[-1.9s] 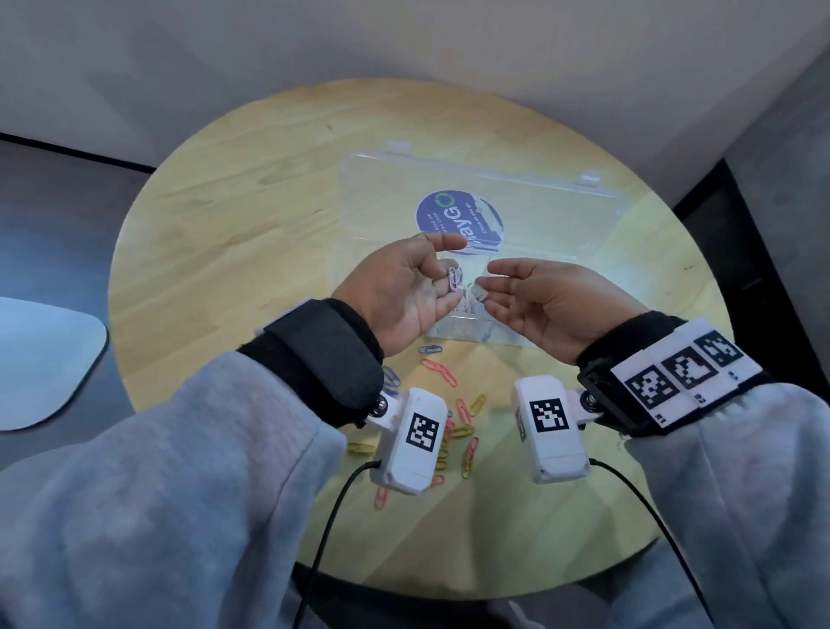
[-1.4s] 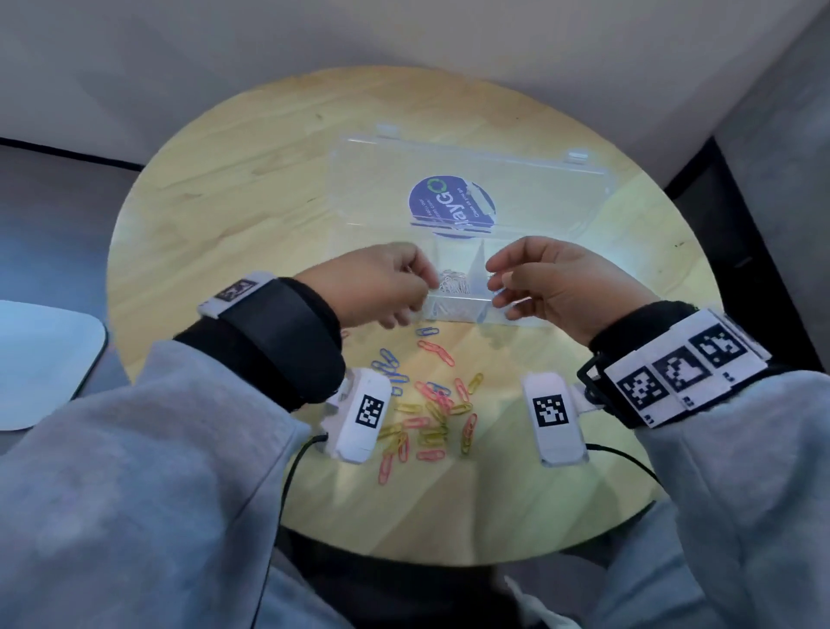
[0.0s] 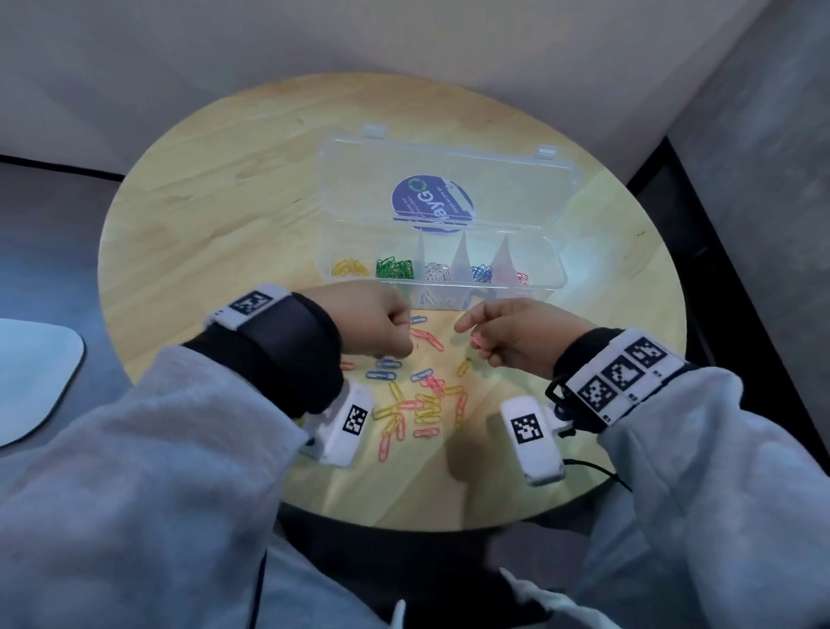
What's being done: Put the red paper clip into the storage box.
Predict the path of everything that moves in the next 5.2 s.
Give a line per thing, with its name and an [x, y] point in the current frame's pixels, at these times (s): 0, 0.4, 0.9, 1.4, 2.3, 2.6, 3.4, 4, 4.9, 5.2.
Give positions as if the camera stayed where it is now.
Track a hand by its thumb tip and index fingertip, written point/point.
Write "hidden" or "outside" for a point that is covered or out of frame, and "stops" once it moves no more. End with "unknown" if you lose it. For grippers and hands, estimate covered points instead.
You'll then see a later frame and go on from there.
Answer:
bunch of red paper clips: [477, 340] [472, 346] [466, 355] [459, 363] [485, 345] [476, 346] [472, 342] [469, 339] hidden hidden
left hand: [402, 345]/[394, 342] [378, 330]/[414, 331] [415, 399]/[416, 386] [414, 403]/[415, 396] [408, 390]/[406, 388] [397, 350]/[392, 347] [336, 344]/[334, 342] [344, 366]/[329, 361] [316, 285]/[336, 289] [326, 299]/[326, 305]
right hand: [485, 344]/[465, 335] [443, 375]/[451, 367] [441, 384]/[438, 383] [460, 374]/[471, 369] [478, 329]/[473, 333] [449, 329]/[455, 333] [423, 344]/[436, 341] [456, 328]/[451, 322] [415, 352]/[422, 341] [419, 358]/[428, 355]

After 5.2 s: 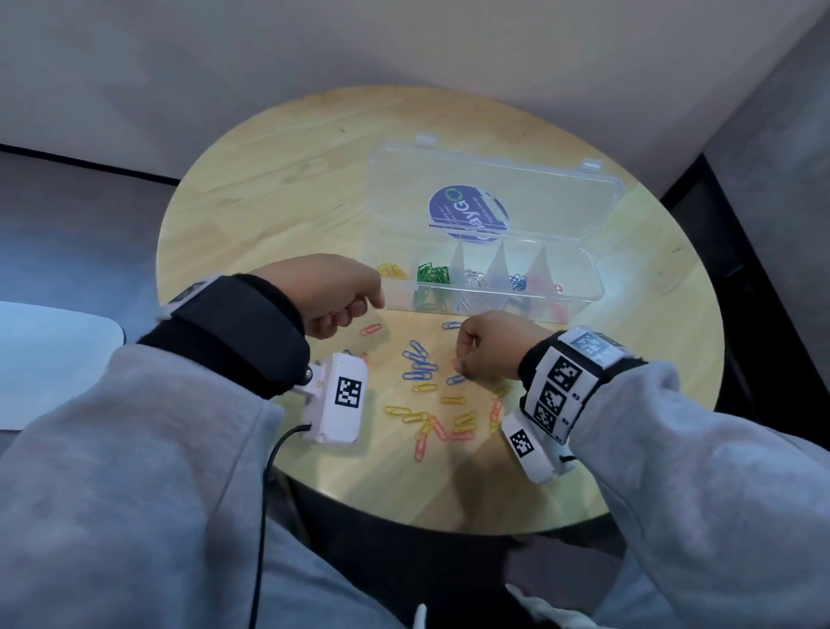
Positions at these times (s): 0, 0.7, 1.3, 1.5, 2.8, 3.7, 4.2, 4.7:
bunch of red paper clips: hidden [463, 344] [432, 338] [440, 341] [490, 356] hidden hidden [509, 375]
left hand: [372, 300]/[372, 305] [370, 372]/[361, 361] [367, 341]/[357, 339] [321, 287]/[318, 280] [345, 377]/[334, 370] [425, 365]/[420, 361] [433, 453]/[418, 445] [444, 411]/[429, 410]
right hand: [455, 363]/[464, 360] [441, 334]/[427, 330] [418, 314]/[410, 327] [379, 321]/[387, 331] [476, 338]/[478, 341] [504, 403]/[491, 392] [498, 413]/[494, 407] [508, 384]/[527, 378]

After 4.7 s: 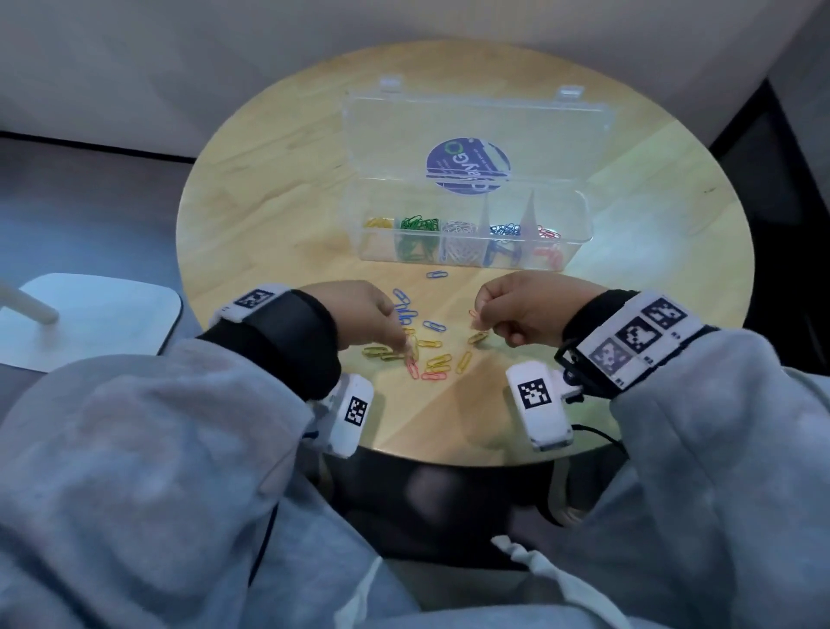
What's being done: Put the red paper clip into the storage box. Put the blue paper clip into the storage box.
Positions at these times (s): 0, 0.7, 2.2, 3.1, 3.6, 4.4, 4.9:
bunch of red paper clips: [475, 315] hidden [480, 297] [590, 209] [592, 211] [565, 223] [549, 231]
bunch of red paper clips: hidden [377, 307] [425, 364] [453, 227] [539, 199] [545, 219] [549, 231]
left hand: [411, 349]/[394, 347] [399, 296]/[391, 285] [421, 362]/[425, 352] [465, 211]/[469, 209] [564, 157]/[565, 182] [410, 228]/[406, 232] [390, 319]/[407, 284]
right hand: [477, 325]/[489, 317] [462, 353]/[451, 353] [480, 306]/[492, 302] [591, 195]/[586, 176] [608, 159]/[583, 186] [499, 215]/[502, 223] [437, 321]/[428, 268]

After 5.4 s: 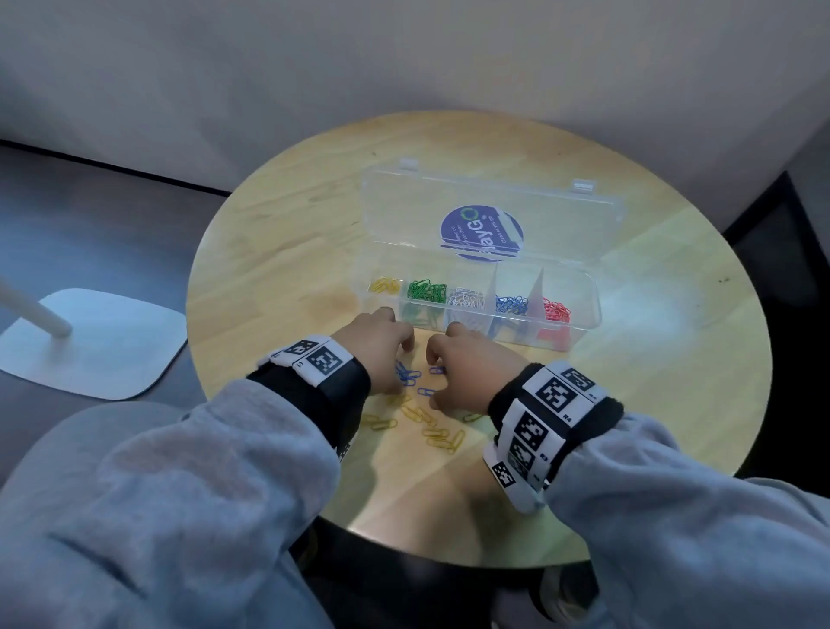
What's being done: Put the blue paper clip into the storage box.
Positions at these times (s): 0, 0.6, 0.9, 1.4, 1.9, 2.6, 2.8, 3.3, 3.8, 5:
bunch of blue paper clips: [406, 375] [411, 373] [412, 373] [412, 371] [389, 346] hidden hidden hidden [291, 320] [378, 332]
bunch of blue paper clips: hidden hidden hidden hidden [458, 365] [480, 355] [484, 367] hidden hidden [506, 358]
left hand: [405, 381]/[410, 350] [399, 374]/[398, 370] [398, 373]/[403, 372] [392, 375]/[403, 373] [394, 337]/[413, 335] [355, 342]/[348, 340] [339, 371]/[342, 360] [351, 366]/[339, 369] [307, 317]/[304, 312] [405, 328]/[405, 327]
right hand: [428, 399]/[429, 361] [443, 395]/[440, 392] [437, 395]/[433, 375] [445, 399]/[445, 403] [463, 364]/[469, 363] [480, 342]/[492, 351] [459, 325]/[501, 353] [451, 349]/[481, 355] [443, 366]/[433, 355] [488, 340]/[498, 342]

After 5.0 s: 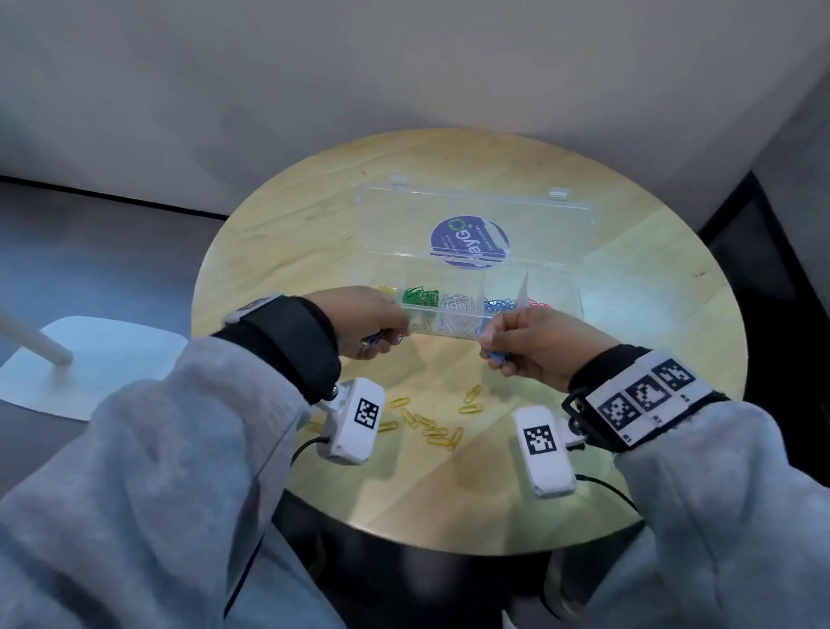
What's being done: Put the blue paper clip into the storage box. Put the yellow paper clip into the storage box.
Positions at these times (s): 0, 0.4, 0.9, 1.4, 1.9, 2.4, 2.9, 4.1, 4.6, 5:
bunch of blue paper clips: [376, 338] [485, 306] [501, 308] stops
bunch of blue paper clips: [497, 357] [525, 299] [500, 307] stops
left hand: [401, 334]/[401, 332] [502, 297]/[495, 293] [486, 278]/[504, 272] [325, 394]/[317, 386] [332, 418]/[326, 413] [360, 407]/[363, 401] [370, 356]/[397, 352] [378, 390]/[380, 381] [379, 356]/[391, 343] [390, 431]/[397, 386]
right hand: [479, 340]/[488, 341] [520, 288]/[526, 294] [527, 290]/[511, 280] [478, 391]/[468, 374] [480, 403]/[476, 402] [495, 407]/[484, 411] [482, 378]/[468, 377] [464, 402]/[471, 394] [458, 382]/[449, 390] [436, 447]/[422, 419]

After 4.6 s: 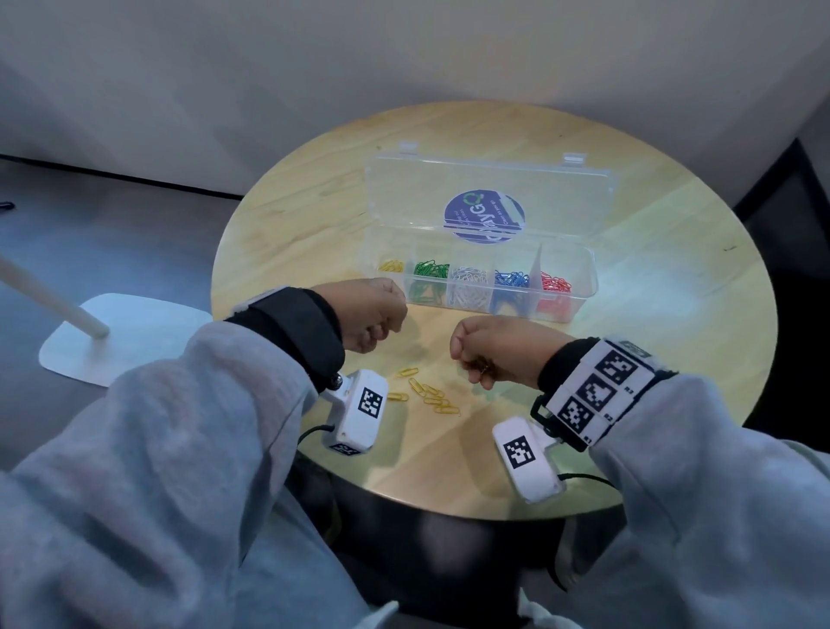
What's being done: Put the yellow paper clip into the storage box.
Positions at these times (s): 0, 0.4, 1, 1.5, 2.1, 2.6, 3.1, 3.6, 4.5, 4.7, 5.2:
bunch of yellow paper clips: [438, 399] [438, 399] [438, 411] [455, 406] [476, 341] [484, 328] [544, 349] hidden hidden [563, 351] [535, 330]
yellow paper clip: hidden hidden hidden hidden hidden hidden [482, 444] [482, 444] [487, 430] [459, 374] [399, 256]
left hand: [387, 325]/[399, 312] [398, 399]/[406, 357] [410, 385]/[409, 375] [415, 373]/[410, 370] [418, 338]/[420, 323] [428, 382]/[426, 373] [426, 342]/[437, 331] [480, 346]/[509, 348] [485, 424]/[485, 419] [460, 363]/[452, 357] [389, 246]/[395, 242]
right hand: [466, 353]/[455, 359] [442, 416]/[430, 389] [449, 404]/[446, 403] [478, 405]/[469, 407] [483, 355]/[495, 341] [490, 341]/[467, 328] [513, 343]/[533, 344] [537, 380]/[554, 375] [532, 373]/[542, 373] [536, 345]/[549, 339] [512, 324]/[526, 312]

